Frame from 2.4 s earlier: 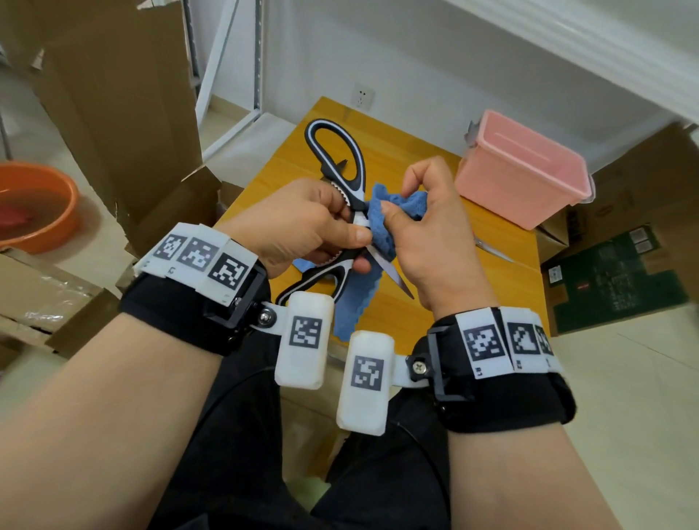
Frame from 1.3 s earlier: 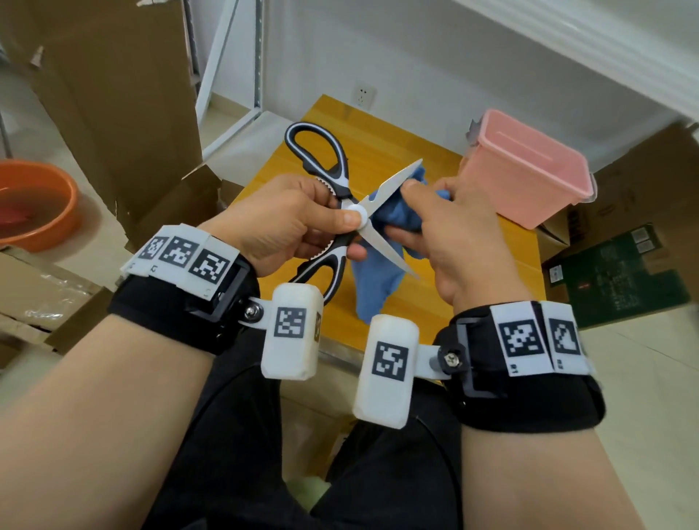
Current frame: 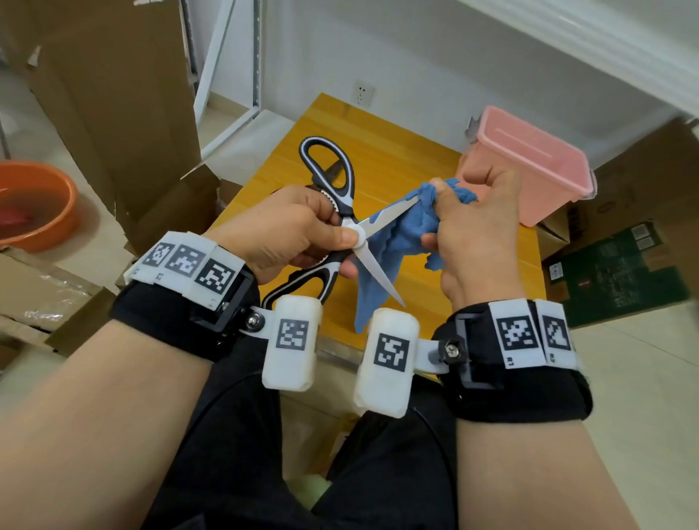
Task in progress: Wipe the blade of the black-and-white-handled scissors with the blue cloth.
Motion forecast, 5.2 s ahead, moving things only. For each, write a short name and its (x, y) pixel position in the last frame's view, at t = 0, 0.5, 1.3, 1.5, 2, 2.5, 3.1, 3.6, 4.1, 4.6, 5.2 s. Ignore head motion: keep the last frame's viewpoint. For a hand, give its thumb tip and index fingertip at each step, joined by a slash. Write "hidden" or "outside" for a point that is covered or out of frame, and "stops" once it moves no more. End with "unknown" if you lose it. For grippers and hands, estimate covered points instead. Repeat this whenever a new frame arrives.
black-and-white-handled scissors: (353, 233) (344, 217) (358, 230) (365, 230) (354, 228) (419, 140) (410, 158) (432, 152) (485, 137) (530, 190) (517, 208)
blue cloth: (400, 237) (392, 235) (369, 258) (372, 264) (411, 238) (397, 260) (389, 276) (380, 280) stops
left hand: (355, 235)/(353, 226) (342, 218)/(340, 222) (361, 234)/(355, 238) (365, 233)/(355, 234) (349, 231)/(354, 237) (384, 178)/(390, 185) (388, 192)/(389, 194) (403, 181)/(403, 187) (379, 183)/(393, 176) (448, 220)/(451, 194) (449, 222)/(460, 199)
right hand: (440, 179)/(469, 176) (448, 167)/(432, 175) (374, 223)/(418, 212) (391, 216)/(436, 212) (438, 199)/(470, 206) (435, 221)/(430, 205) (420, 249)/(421, 217) (408, 225)/(406, 216) (449, 209)/(451, 200) (462, 231)/(463, 231) (479, 242)/(463, 245)

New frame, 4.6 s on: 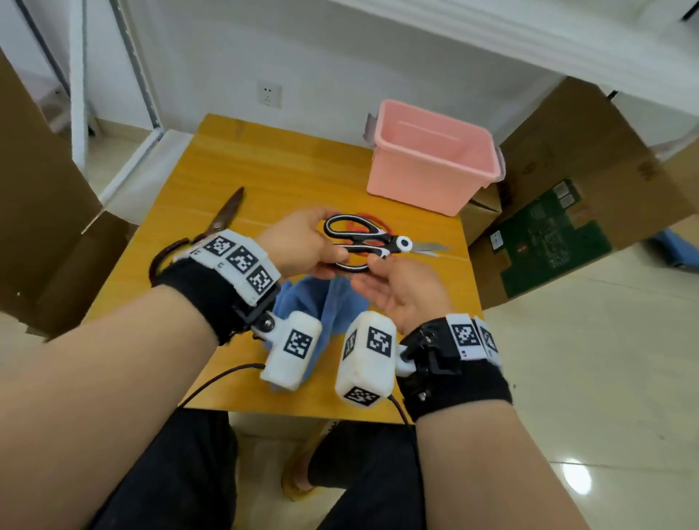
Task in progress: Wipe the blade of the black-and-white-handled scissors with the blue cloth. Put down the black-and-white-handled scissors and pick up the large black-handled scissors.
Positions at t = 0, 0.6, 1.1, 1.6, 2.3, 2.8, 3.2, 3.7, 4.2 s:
black-and-white-handled scissors: (391, 243) (413, 228) (389, 220) (369, 254) stops
large black-handled scissors: (210, 231) (210, 231) (210, 231) (210, 231) (202, 225) (224, 201) (247, 208) (247, 238) (270, 204)
left hand: (346, 255)/(347, 221) (363, 239)/(371, 210) (344, 229)/(349, 210) (202, 245)/(185, 239) (208, 259)/(191, 263) (222, 260)/(203, 241) (222, 275)/(202, 248) (186, 261)/(179, 212) (250, 245)/(253, 264)
right hand: (366, 260)/(368, 259) (394, 256)/(381, 262) (382, 251)/(378, 257) (291, 221)/(283, 227) (273, 231)/(265, 239) (265, 214)/(254, 218) (287, 234)/(275, 227) (294, 256)/(286, 246) (308, 238)/(302, 230)

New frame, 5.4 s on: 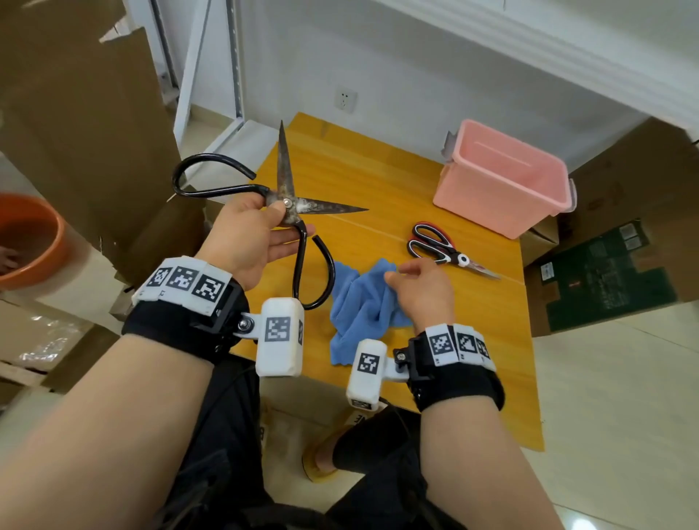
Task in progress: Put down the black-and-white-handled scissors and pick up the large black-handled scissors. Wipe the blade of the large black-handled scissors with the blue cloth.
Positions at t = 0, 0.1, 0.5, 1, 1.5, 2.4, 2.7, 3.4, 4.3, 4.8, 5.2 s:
blue cloth: (365, 306) (362, 304) (350, 301) (362, 248) (371, 243) (339, 283) (339, 288) (332, 293) (342, 269) (333, 269) (340, 290)
large black-handled scissors: (287, 205) (287, 205) (285, 208) (268, 194) (293, 193) (324, 237) (325, 233) (326, 231) (276, 201) (299, 205) (319, 217)
left hand: (281, 203)/(290, 202) (279, 203)/(288, 201) (279, 206)/(290, 207) (261, 193)/(272, 191) (285, 189)/(297, 194) (321, 227)/(326, 240) (324, 226)/(327, 240) (322, 225)/(324, 233) (277, 191)/(269, 196) (300, 195)/(297, 201) (323, 214)/(315, 214)
right hand: (390, 269)/(398, 267) (385, 264)/(388, 257) (344, 262)/(350, 244) (390, 202)/(394, 215) (423, 178)/(421, 177) (342, 238)/(344, 241) (334, 245)/(343, 240) (338, 262)/(338, 255) (379, 213)/(379, 206) (344, 210)/(342, 193) (331, 217)/(333, 211)

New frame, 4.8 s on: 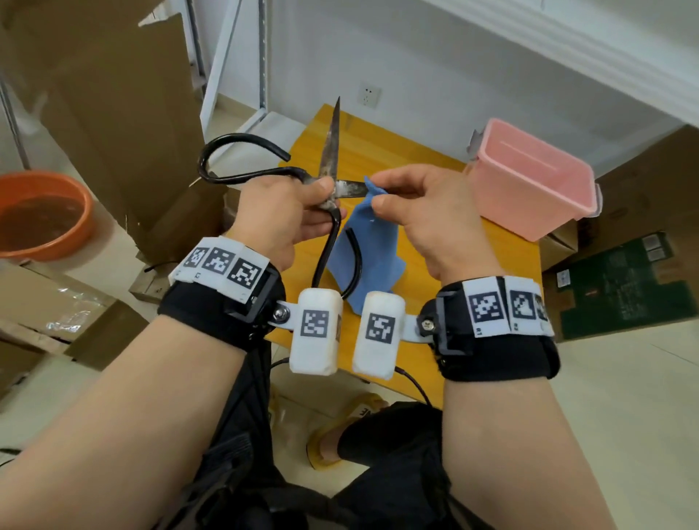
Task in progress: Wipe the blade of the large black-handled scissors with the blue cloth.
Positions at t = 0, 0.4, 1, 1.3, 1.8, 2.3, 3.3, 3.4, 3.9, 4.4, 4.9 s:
blue cloth: (369, 247) (373, 268) (374, 269) (376, 266) (377, 273) (374, 275) (392, 247) (389, 247) (377, 262) (369, 278) (372, 280)
large black-handled scissors: (328, 190) (347, 203) (350, 205) (351, 206) (350, 215) (348, 215) (326, 201) (323, 201) (328, 209) (341, 225) (340, 222)
left hand: (330, 180)/(326, 187) (352, 200)/(343, 200) (355, 205)/(348, 206) (356, 207)/(350, 208) (355, 215)/(350, 217) (355, 215)/(348, 217) (325, 195)/(330, 198) (324, 195)/(329, 198) (329, 203)/(333, 206) (344, 226)/(348, 228) (344, 223)/(350, 226)
right hand: (372, 198)/(372, 179) (360, 204)/(362, 198) (373, 199)/(380, 200) (377, 200)/(385, 202) (380, 212)/(385, 214) (362, 213)/(368, 212) (425, 188)/(430, 186) (422, 187)/(426, 183) (382, 201)/(390, 200) (353, 218)/(366, 221) (346, 220)/(362, 224)

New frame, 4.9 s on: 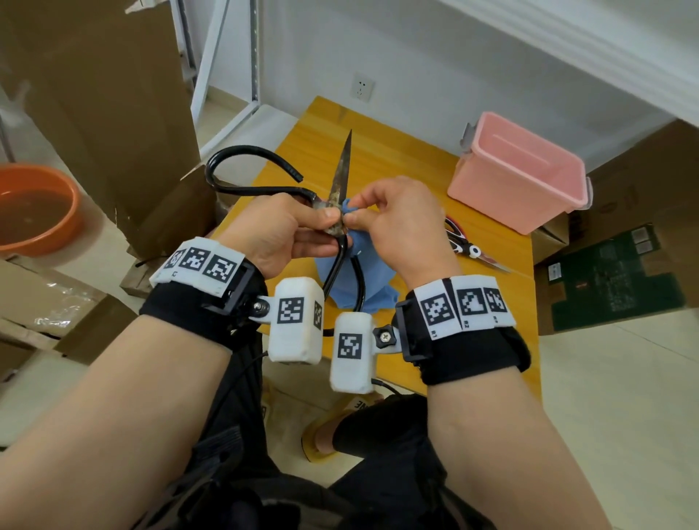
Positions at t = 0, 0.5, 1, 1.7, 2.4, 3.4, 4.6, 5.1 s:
blue cloth: (366, 271) (365, 273) (373, 267) (381, 251) (353, 275) (349, 280) (357, 273) (345, 268)
large black-handled scissors: (333, 213) (336, 212) (331, 217) (313, 201) (328, 213) (329, 217) (288, 190) (313, 210)
left hand: (338, 214)/(344, 217) (339, 214)/(347, 216) (335, 216)/(339, 220) (313, 195)/(316, 199) (332, 213)/(326, 210) (331, 219)/(331, 219) (291, 188)/(289, 193) (316, 210)/(311, 202)
right hand: (340, 211)/(355, 214) (343, 210)/(357, 215) (378, 216)/(392, 223) (442, 190)/(449, 186) (347, 217)/(349, 229) (339, 234)/(345, 257) (387, 227)/(394, 236) (353, 212)/(369, 208)

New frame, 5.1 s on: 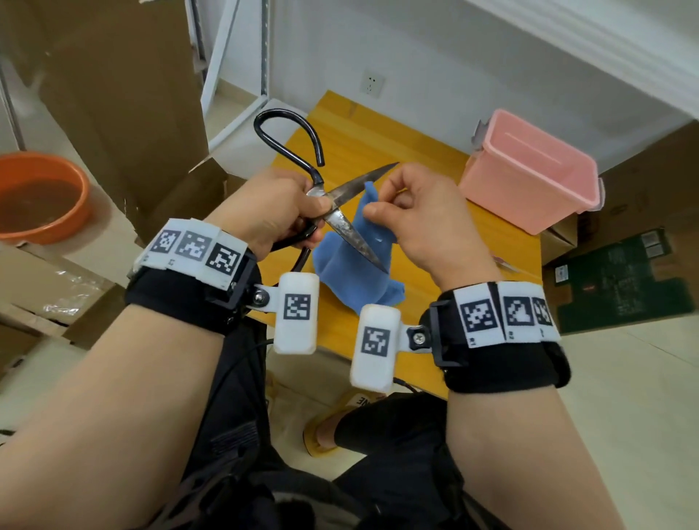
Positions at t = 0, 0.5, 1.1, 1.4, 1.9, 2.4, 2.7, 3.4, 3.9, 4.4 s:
blue cloth: (355, 262) (350, 270) (347, 271) (347, 272) (347, 270) (346, 268) (347, 270) (347, 273) (351, 282) (373, 287)
large black-handled scissors: (324, 203) (321, 197) (332, 200) (332, 199) (334, 194) (332, 190) (329, 195) (336, 197) (324, 192) (295, 180)
left hand: (327, 203)/(323, 195) (328, 200)/(326, 198) (332, 203)/(321, 198) (334, 202)/(324, 204) (334, 194)/(325, 202) (331, 194)/(317, 190) (331, 196)/(324, 194) (337, 199)/(322, 194) (326, 192)/(315, 182) (296, 181)/(287, 181)
right hand: (365, 206)/(382, 202) (337, 211)/(339, 222) (343, 228)/(348, 239) (345, 223)/(360, 247) (348, 223)/(350, 233) (343, 210)/(361, 230) (343, 217)/(361, 240) (347, 220)/(359, 241) (351, 233)/(362, 249) (399, 230)/(407, 247)

